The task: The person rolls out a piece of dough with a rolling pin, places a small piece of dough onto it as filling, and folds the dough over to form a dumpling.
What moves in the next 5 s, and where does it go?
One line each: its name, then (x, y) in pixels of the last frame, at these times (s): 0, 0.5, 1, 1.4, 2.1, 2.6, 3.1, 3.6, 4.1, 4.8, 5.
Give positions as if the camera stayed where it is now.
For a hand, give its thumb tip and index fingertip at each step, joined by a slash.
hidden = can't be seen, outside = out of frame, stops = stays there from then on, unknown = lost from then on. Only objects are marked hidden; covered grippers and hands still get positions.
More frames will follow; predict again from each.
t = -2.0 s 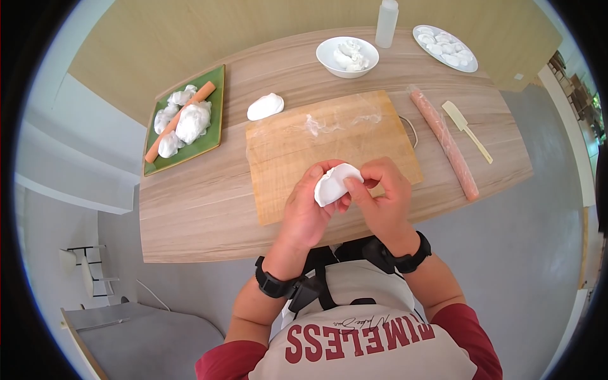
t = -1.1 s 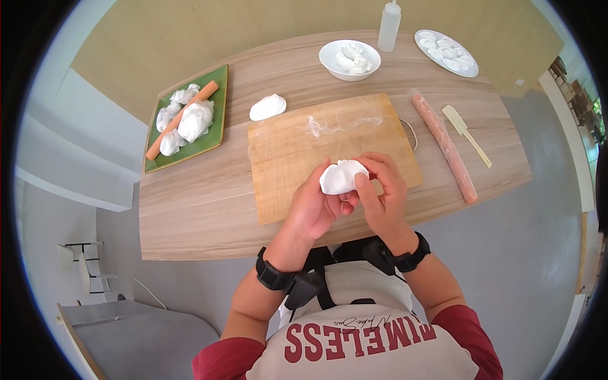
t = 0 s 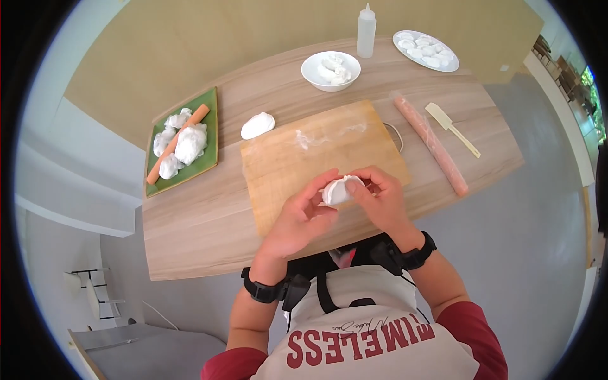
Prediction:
white folded dumpling: (340, 190) (308, 113) (314, 75) (307, 66) (313, 63) (313, 65) (312, 66) stops
left hand: (335, 209)/(335, 175) (305, 122)/(306, 107) (314, 86)/(308, 70) (311, 76)/(302, 55) (320, 72)/(305, 53) (321, 74)/(312, 57) (317, 74)/(314, 57) (316, 81)/(313, 53) (315, 78)/(317, 52) (294, 80)/(300, 58) (303, 79)/(309, 57)
right hand: (350, 185)/(346, 177) (389, 181)/(387, 174) (401, 178)/(400, 173) (401, 180)/(399, 175) (401, 180)/(399, 175) (400, 181)/(399, 176) (400, 180)/(398, 175) stops

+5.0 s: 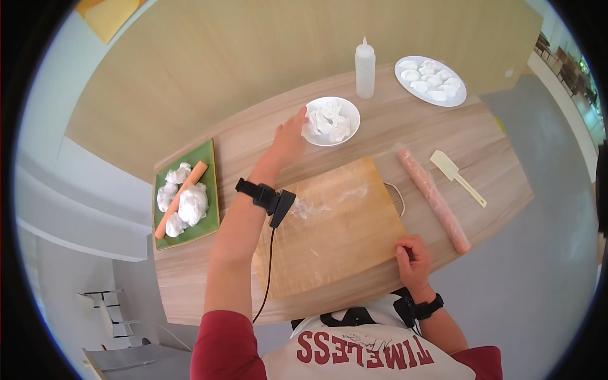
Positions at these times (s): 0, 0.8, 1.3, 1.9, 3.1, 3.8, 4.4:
white dough lump: (251, 189) (251, 189) (251, 182) (306, 302) (314, 296) (308, 302) (303, 292)
left hand: (299, 135)/(305, 109) (232, 201)/(231, 191) (257, 181)/(246, 169) (307, 293)/(318, 279) (327, 300)/(323, 279) (316, 301)/(325, 286) (318, 292)/(314, 277)
right hand: (400, 246)/(398, 245) (400, 246)/(396, 244) (400, 246)/(397, 245) (307, 290)/(307, 273) (319, 290)/(320, 275) (313, 304)/(315, 280) (324, 289)/(326, 270)

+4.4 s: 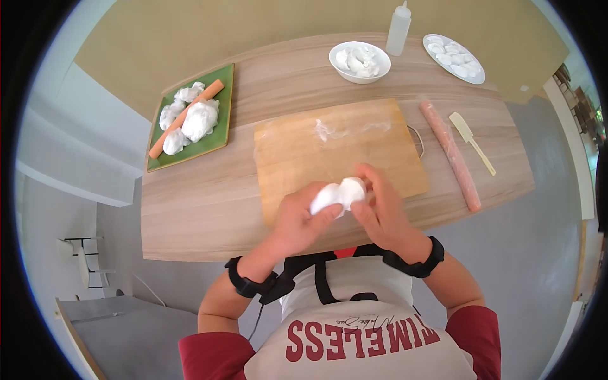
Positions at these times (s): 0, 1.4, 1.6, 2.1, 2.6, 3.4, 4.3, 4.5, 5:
white dough lump: (331, 197) (321, 187) (324, 192) (323, 196) (304, 172) (334, 190) (271, 109) (271, 95) (267, 101)
small white dough piece: hidden (357, 190) (358, 196) (371, 178) (397, 201) (384, 179) (389, 177) (392, 175) (392, 171)
left hand: (341, 209)/(336, 194) (327, 194)/(324, 175) (340, 205)/(334, 188) (337, 207)/(332, 191) (314, 168)/(314, 154) (349, 197)/(344, 178) (278, 110)/(272, 105) (277, 96)/(268, 85) (271, 91)/(272, 89)
right hand: (354, 199)/(356, 179) (362, 189)/(353, 182) (349, 207)/(355, 175) (364, 172)/(360, 168) (405, 195)/(382, 183) (375, 178)/(377, 159) (397, 162)/(385, 153) (401, 161)/(392, 152) (385, 170)/(389, 158)

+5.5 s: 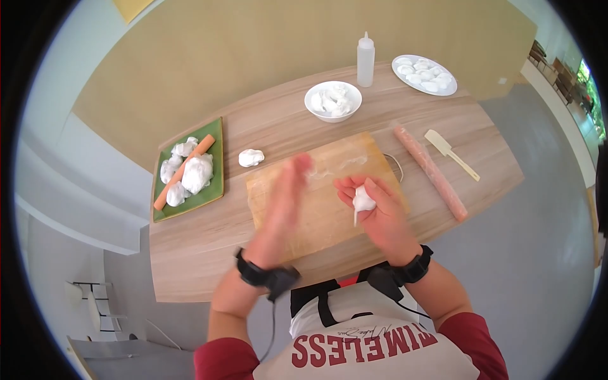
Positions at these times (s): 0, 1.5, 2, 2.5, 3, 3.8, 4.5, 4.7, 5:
small white dough piece: (363, 199) hidden hidden hidden (326, 219) (321, 206) (317, 197) (327, 195) (322, 193)
left hand: (284, 162)/(304, 156) (314, 224)/(334, 199) (289, 209)/(316, 182) (323, 219)/(345, 207) (334, 205)/(337, 200) (337, 217)/(350, 205) (325, 200)/(322, 187) (330, 200)/(329, 186) (326, 200)/(322, 188)
right hand: (369, 183)/(354, 176) (310, 243)/(300, 203) (298, 280)/(284, 239) (317, 221)/(311, 180) (349, 200)/(333, 190) (321, 221)/(322, 178) (411, 180)/(417, 159) (427, 180)/(432, 160) (431, 180)/(435, 158)

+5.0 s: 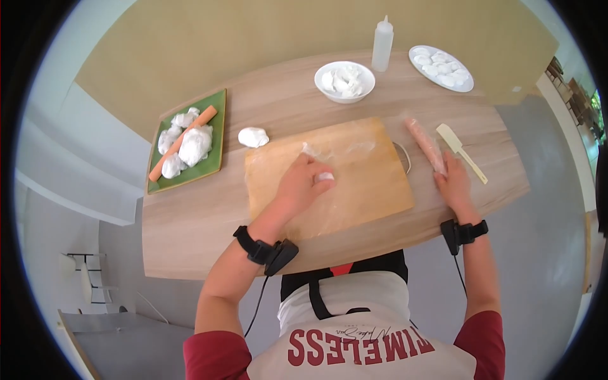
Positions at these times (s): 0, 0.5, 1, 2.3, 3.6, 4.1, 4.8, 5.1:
plastic-wrapped rolling pin: (439, 164) (402, 156) (374, 179) (302, 159) (286, 160) (291, 155) (334, 160) (342, 186)
left hand: (328, 184)/(325, 171) (324, 194)/(323, 174) (277, 169)/(279, 155) (301, 130)/(299, 120) (282, 133)/(288, 139) (332, 163)/(321, 152) (355, 225)/(351, 193) (297, 173)/(303, 139)
right hand: (439, 176)/(445, 154) (416, 182)/(416, 159) (376, 194)/(376, 174) (341, 194)/(333, 203) (351, 226)/(339, 207) (390, 188)/(358, 167) (348, 198)/(347, 186) (362, 214)/(363, 195)

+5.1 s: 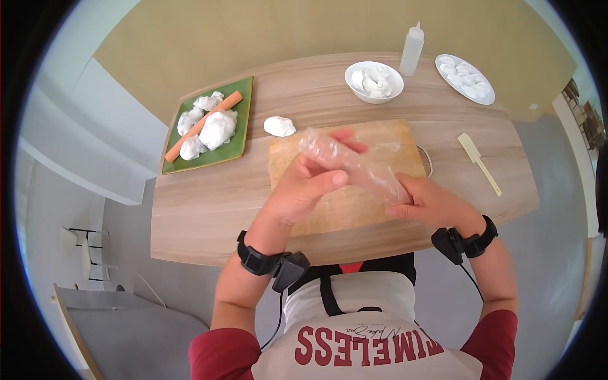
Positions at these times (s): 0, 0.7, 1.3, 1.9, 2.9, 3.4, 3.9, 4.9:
plastic-wrapped rolling pin: (377, 180) (362, 184) (354, 181) (354, 181) (381, 167) (402, 155) (400, 148) (386, 178)
left hand: (339, 162)/(342, 130) (369, 169)/(377, 159) (352, 156)/(357, 162) (335, 152)/(363, 144) (331, 160)/(333, 141) (352, 173)/(353, 164) (356, 182)/(360, 166) (356, 146)/(357, 130)
right hand: (390, 211)/(391, 193) (365, 219)/(361, 206) (383, 227)/(378, 225) (397, 221)/(380, 208) (417, 198)/(415, 171) (427, 184)/(431, 170) (426, 181)/(429, 168) (417, 195)/(422, 181)

